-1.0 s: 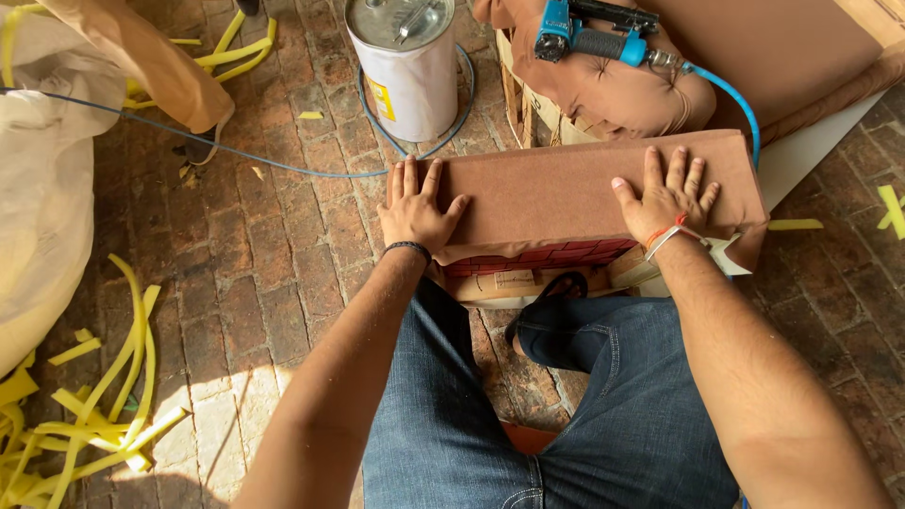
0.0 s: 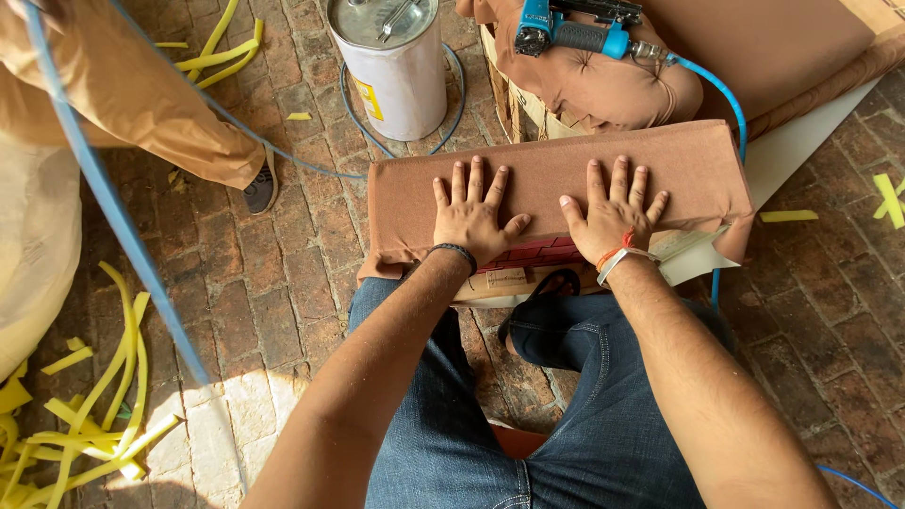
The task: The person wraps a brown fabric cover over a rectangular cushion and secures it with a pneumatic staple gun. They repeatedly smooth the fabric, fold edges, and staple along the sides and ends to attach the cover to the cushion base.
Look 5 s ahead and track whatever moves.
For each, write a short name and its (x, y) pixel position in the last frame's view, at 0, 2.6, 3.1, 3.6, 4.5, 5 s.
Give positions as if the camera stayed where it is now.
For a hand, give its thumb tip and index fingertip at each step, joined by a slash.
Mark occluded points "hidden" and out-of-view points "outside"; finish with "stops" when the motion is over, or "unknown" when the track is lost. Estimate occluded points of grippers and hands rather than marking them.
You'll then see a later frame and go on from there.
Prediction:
right hand: (566, 200)/(597, 160) (571, 200)/(600, 159) (570, 200)/(601, 159) (570, 198)/(600, 158) (677, 158)/(729, 126) (512, 175)/(525, 136)

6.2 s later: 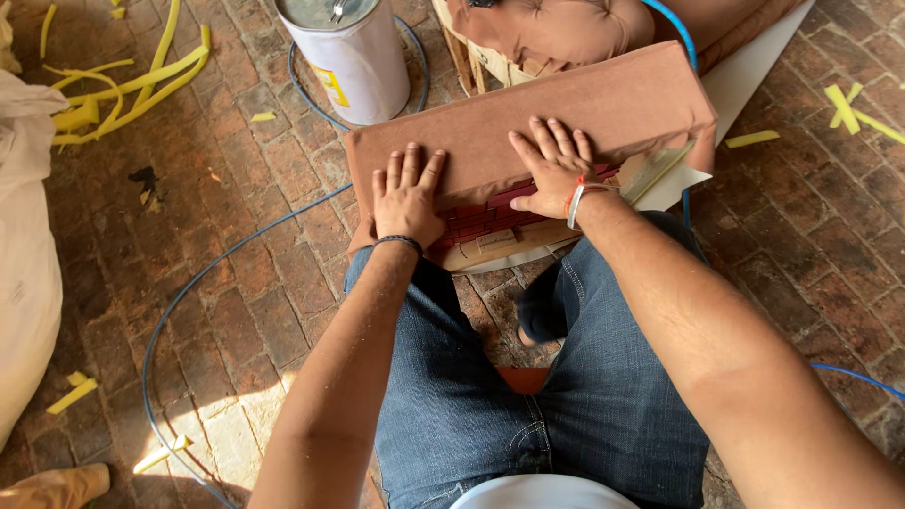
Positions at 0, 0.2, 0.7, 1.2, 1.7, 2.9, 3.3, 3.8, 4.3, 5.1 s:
rectangular seat cushion with brown fabric cover: (526, 156) (530, 147) (533, 142) (533, 143) (537, 141) (532, 128) (516, 113) (448, 64) (462, 58) (410, 109)
left hand: (433, 216)/(443, 149) (418, 204)/(424, 144) (413, 195)/(425, 149) (414, 195)/(429, 152) (417, 195)/(431, 152) (431, 209)/(430, 163) (339, 229)/(306, 224) (297, 188)/(287, 187) (264, 52)/outside (244, 80)/(244, 52)
right hand: (512, 207)/(511, 130) (514, 203)/(514, 128) (520, 200)/(517, 129) (523, 200)/(519, 130) (525, 199)/(521, 129) (469, 175)/(440, 119) (473, 93)/(449, 42) (540, 1)/outside (597, 117)/(617, 108) (536, 150)/(540, 151)

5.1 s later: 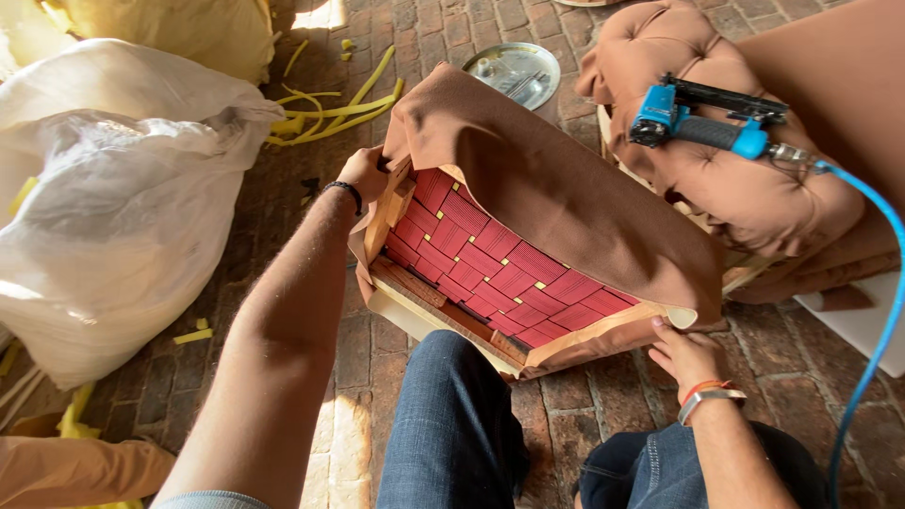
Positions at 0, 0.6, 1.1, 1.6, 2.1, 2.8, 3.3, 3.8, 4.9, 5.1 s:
rectangular seat cushion with brown fabric cover: (530, 233) (557, 240) (664, 289) (679, 301) (645, 311) (651, 317) (654, 330) (647, 306) (653, 330) (654, 333)
left hand: (394, 171)/(406, 148) (444, 185)/(459, 154) (572, 294)/(606, 272) (616, 304)/(617, 282) (625, 328)/(627, 318) (643, 359)/(627, 341) (627, 379)/(626, 368) (632, 271)/(642, 265) (655, 377)/(638, 370) (650, 403)/(640, 390)
right hand: (655, 318)/(661, 317) (610, 359)/(615, 363) (698, 310)/(669, 299) (746, 340)/(726, 327) (683, 362)/(687, 362) (659, 372)/(664, 347) (664, 385)/(665, 384) (700, 286)/(681, 267) (665, 395)/(663, 371) (660, 402)/(670, 390)

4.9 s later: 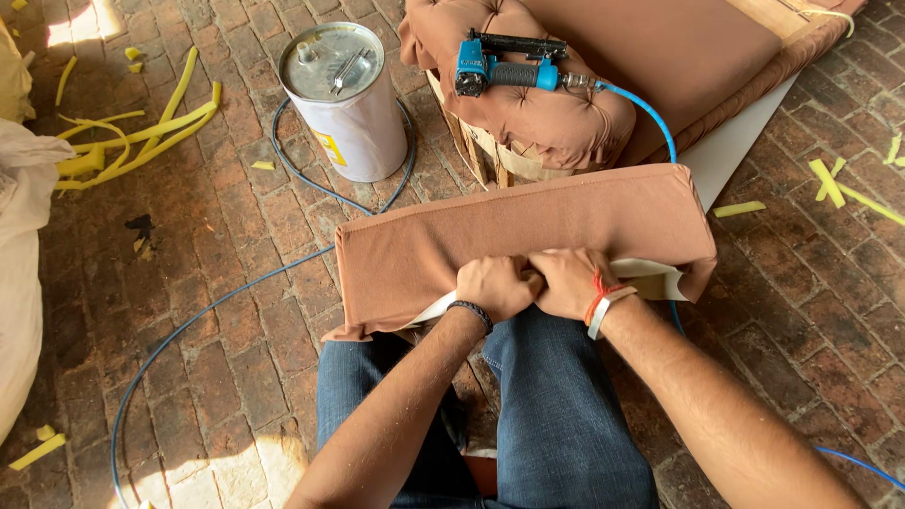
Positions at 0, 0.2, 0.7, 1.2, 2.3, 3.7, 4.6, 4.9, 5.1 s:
rectangular seat cushion with brown fabric cover: (520, 240) (522, 242) (521, 245) (520, 252) (532, 269) (524, 231) (516, 213) (514, 217) (524, 213)
blue pneumatic staple gun: (508, 66) (508, 66) (508, 66) (508, 66) (508, 66) (508, 66) (511, 88) (597, 140) (581, 297)
left hand: (533, 275)/(520, 277) (535, 296)/(526, 292) (513, 302)/(513, 305) (509, 302)/(510, 297) (514, 341)/(513, 336) (537, 281)/(555, 223) (521, 246)/(546, 210) (525, 250)/(542, 208) (513, 234)/(543, 203)
right hand: (544, 288)/(538, 270) (543, 295)/(547, 283) (538, 291)/(536, 292) (543, 303)/(534, 292) (544, 319)/(538, 321) (536, 280)/(533, 283) (508, 122)/(503, 69) (582, 184)/(593, 161) (602, 284)/(583, 278)

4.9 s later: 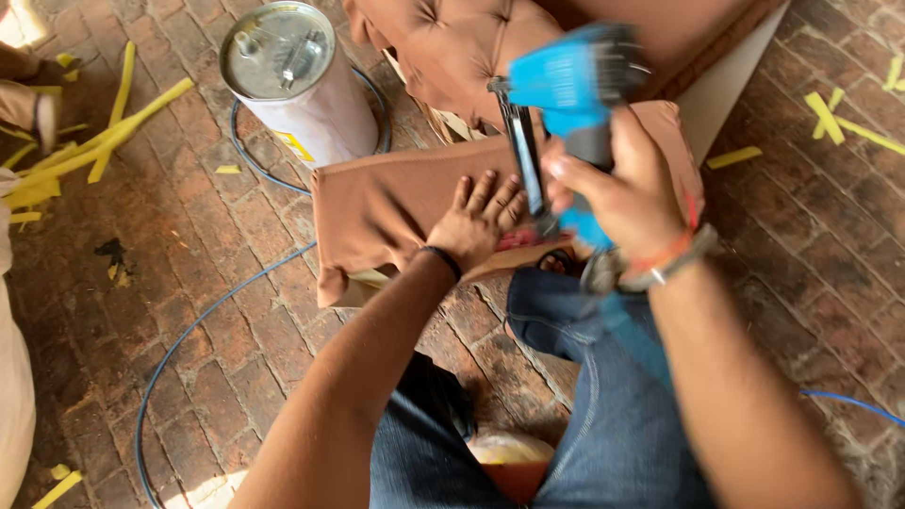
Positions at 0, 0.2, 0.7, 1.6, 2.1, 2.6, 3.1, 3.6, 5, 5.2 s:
rectangular seat cushion with brown fabric cover: (495, 202) (505, 196) (505, 197) (501, 202) (478, 222) (452, 232) (447, 246) (466, 236) (474, 243) (477, 244)
blue pneumatic staple gun: (573, 124) (573, 292) (510, 297) (585, 258) (630, 166) (515, 40) (502, 51) stops
left hand: (511, 236)/(524, 190) (496, 221)/(524, 183) (493, 221)/(521, 185) (442, 233)/(476, 189) (380, 275)/(394, 228) (400, 303)/(394, 253) (537, 237)/(545, 187) (584, 238)/(569, 211) (627, 226)/(654, 185) (623, 242)/(647, 194)
right hand: (561, 173)/(572, 144) (594, 273)/(573, 268) (527, 280)/(525, 289) (589, 252)/(578, 253) (620, 199)/(605, 148) (525, 73)/(493, 41) (568, 141)/(559, 117) (605, 225)/(600, 212) (601, 254)/(608, 257) (601, 261)/(610, 259)

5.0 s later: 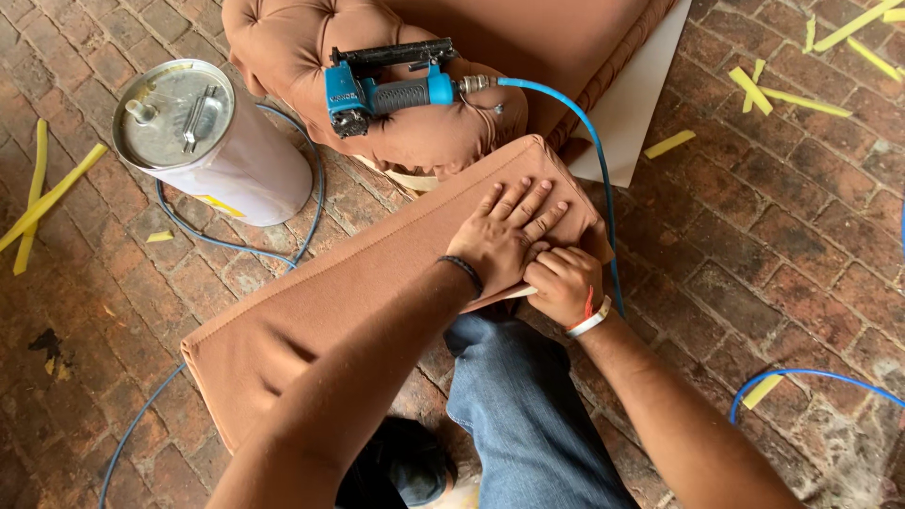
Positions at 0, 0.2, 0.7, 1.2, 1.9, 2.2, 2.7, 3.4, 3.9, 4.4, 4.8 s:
rectangular seat cushion with brown fabric cover: (396, 286) (400, 285) (395, 282) (375, 289) (386, 277) (385, 287) (385, 279) (396, 273) (400, 270) (406, 263) (380, 267)
blue pneumatic staple gun: (387, 88) (387, 88) (387, 88) (387, 88) (520, 116) (637, 283) (596, 272) (539, 299) (521, 309) (481, 338) (544, 232)
left hand: (549, 242)/(569, 196) (550, 258)/(565, 205) (550, 236)/(543, 178) (531, 230)/(537, 189) (540, 230)/(541, 177) (525, 225)/(540, 168) (523, 240)/(531, 179) (522, 237)/(530, 182) (439, 283)/(465, 227) (411, 313)/(417, 244) (336, 359)/(320, 306)
right hand: (531, 274)/(537, 277) (533, 280)/(541, 277) (538, 226)/(533, 227) (492, 134)/(500, 123) (526, 155)/(536, 87) (605, 293)/(616, 287) (581, 286)/(584, 263) (564, 291)/(561, 317) (544, 289)/(523, 299) (505, 294)/(486, 324) (535, 232)/(520, 210)

